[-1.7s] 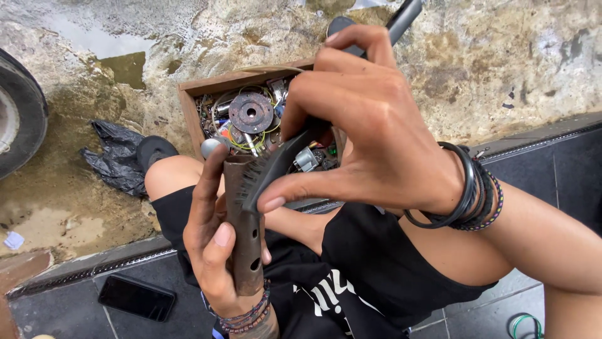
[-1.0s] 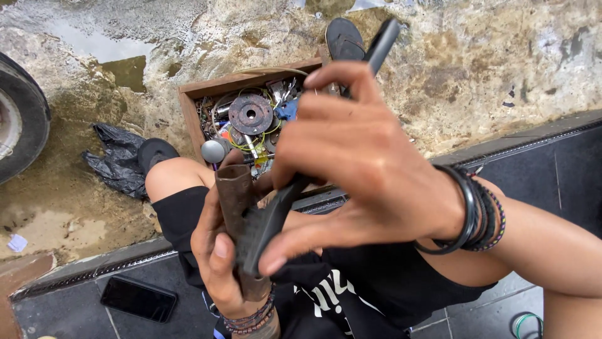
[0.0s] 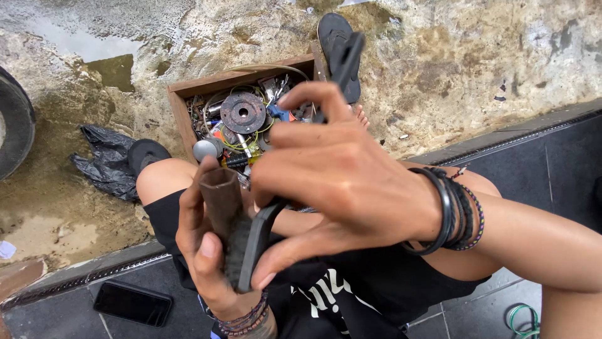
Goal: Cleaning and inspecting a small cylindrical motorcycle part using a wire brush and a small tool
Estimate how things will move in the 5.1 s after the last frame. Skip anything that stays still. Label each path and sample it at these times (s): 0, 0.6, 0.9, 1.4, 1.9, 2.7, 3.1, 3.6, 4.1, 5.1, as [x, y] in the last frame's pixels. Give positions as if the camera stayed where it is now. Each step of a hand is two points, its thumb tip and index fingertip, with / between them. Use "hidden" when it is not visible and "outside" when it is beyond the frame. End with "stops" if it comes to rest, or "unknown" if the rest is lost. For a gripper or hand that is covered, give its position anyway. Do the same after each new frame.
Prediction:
rusty tubular hex socket: [229, 224] [230, 216] [238, 213] [227, 225] [243, 219] [276, 210] [280, 211] [281, 214] [285, 210] [274, 210]
black wire brush: [293, 171] [296, 168] [299, 177] [301, 149] [309, 142] [349, 146] [369, 149] [366, 172] [367, 182] [352, 169]
left hand: [210, 240]/[206, 173] [214, 237]/[207, 168] [222, 230]/[218, 165] [207, 237]/[200, 178] [228, 224]/[224, 161] [245, 203]/[277, 147] [245, 208]/[284, 146] [234, 212]/[292, 148] [271, 215]/[280, 144] [258, 211]/[267, 152]
right hand: [257, 285]/[270, 205] [256, 283]/[269, 198] [272, 291]/[270, 210] [265, 261]/[276, 180] [253, 262]/[281, 175] [285, 255]/[313, 188] [296, 257]/[331, 191] [297, 277]/[326, 217] [295, 287]/[333, 228] [291, 272]/[328, 217]

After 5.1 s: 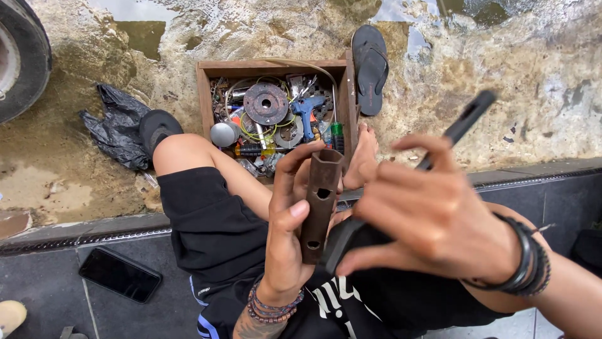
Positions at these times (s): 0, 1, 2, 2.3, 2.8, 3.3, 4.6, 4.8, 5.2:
rusty tubular hex socket: [319, 207] [326, 209] [354, 221] [363, 222] [376, 214] [350, 205] [337, 208] stops
black wire brush: [406, 181] [412, 189] [519, 146] [444, 176] [450, 152] [427, 172] [414, 179] [412, 184] [407, 188]
left hand: [307, 204]/[317, 149] [313, 199]/[314, 164] [347, 220]/[340, 144] [384, 228]/[350, 162] [363, 210]/[384, 148] [341, 206]/[350, 162] [326, 206]/[334, 174] [325, 207]/[337, 182] [323, 206]/[335, 174]
right hand: [327, 271]/[373, 223] [333, 279]/[379, 230] [477, 224]/[483, 141] [382, 217]/[443, 197] [407, 201]/[389, 138] [390, 241]/[406, 182] [376, 263]/[374, 199] [374, 269]/[378, 209] [376, 269]/[374, 206]

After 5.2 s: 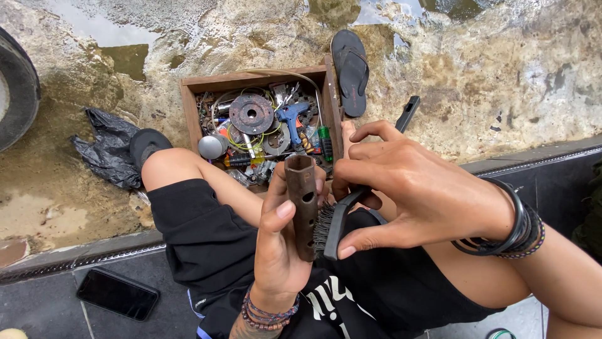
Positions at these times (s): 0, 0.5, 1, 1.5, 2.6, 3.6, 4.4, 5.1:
rusty tubular hex socket: [304, 207] [302, 209] [302, 214] [296, 302] [266, 297] [355, 225] [269, 229] [299, 202]
black wire brush: [369, 181] [365, 185] [366, 185] [373, 252] [326, 251] [383, 219] [331, 235] [338, 194]
left hand: [292, 205]/[305, 174] [288, 206]/[304, 176] [288, 208]/[305, 180] [277, 299]/[302, 253] [240, 295]/[265, 237] [353, 211]/[357, 189] [261, 215]/[273, 193] [297, 189]/[309, 170]
right hand: [343, 261]/[341, 201] [339, 265]/[345, 206] [343, 263]/[346, 209] outside/[352, 292] outside/[307, 282] [392, 237]/[385, 223] [308, 255]/[305, 239] [327, 196]/[332, 188]

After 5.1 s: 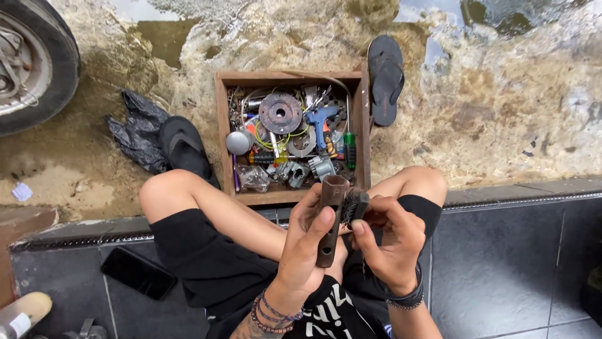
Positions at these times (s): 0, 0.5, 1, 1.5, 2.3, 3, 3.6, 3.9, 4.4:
rusty tubular hex socket: [329, 221] [313, 215] [314, 255] [319, 260] [320, 307] [178, 278] [194, 226] [180, 224] [164, 221]
black wire brush: [365, 213] [341, 236] [340, 267] [350, 292] outside [337, 175] [331, 136] [338, 127] [338, 127]
left hand: [330, 210]/[341, 190] [312, 205]/[327, 183] [316, 249]/[326, 242] [317, 250]/[334, 228] [331, 310]/[323, 272] [149, 280]/[179, 218] [173, 214]/[187, 182] [161, 210]/[177, 178] [143, 206]/[162, 179]
right hand: [357, 218]/[362, 209] [327, 244]/[339, 246] [336, 274]/[347, 279] [334, 301]/[346, 300] outside/[347, 326] [336, 156]/[347, 148] [333, 144]/[334, 148] [292, 131]/[292, 128] [293, 132]/[288, 129]

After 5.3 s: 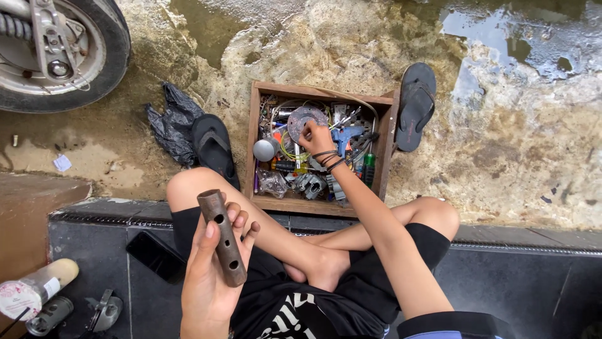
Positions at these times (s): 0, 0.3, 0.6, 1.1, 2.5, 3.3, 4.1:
rusty tubular hex socket: [223, 238] [269, 238] [330, 290] outside outside [341, 335] outside
thin silver metal pick: hidden hidden [408, 328] outside outside hidden outside
left hand: [212, 226]/[222, 198] [264, 226]/[274, 196] [335, 280]/[340, 252] outside outside outside outside/[363, 328]
right hand: [301, 135]/[305, 133] [321, 167]/[322, 161] [397, 325]/[403, 316] outside outside [380, 245]/[379, 251] outside

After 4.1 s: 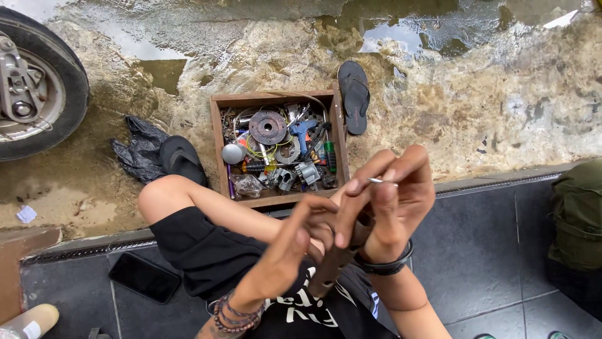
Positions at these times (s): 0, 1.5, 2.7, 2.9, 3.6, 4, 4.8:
rusty tubular hex socket: [339, 256] [340, 252] [343, 246] [341, 245] [343, 241] [342, 238] [335, 235]
thin silver metal pick: [378, 181] [372, 257] [372, 250] [368, 250] [371, 246] [369, 242] [361, 239]
left hand: [305, 233]/[334, 212] [344, 264]/[356, 219] [345, 256]/[356, 214] [343, 257]/[354, 212] [346, 254]/[357, 210] [343, 251]/[354, 208] [336, 246]/[346, 205]
right hand: [385, 186]/[388, 183] [367, 260]/[395, 269] [370, 252]/[394, 259] [367, 255]/[392, 259] [368, 248]/[395, 255] [367, 248]/[392, 252] [357, 241]/[384, 249]

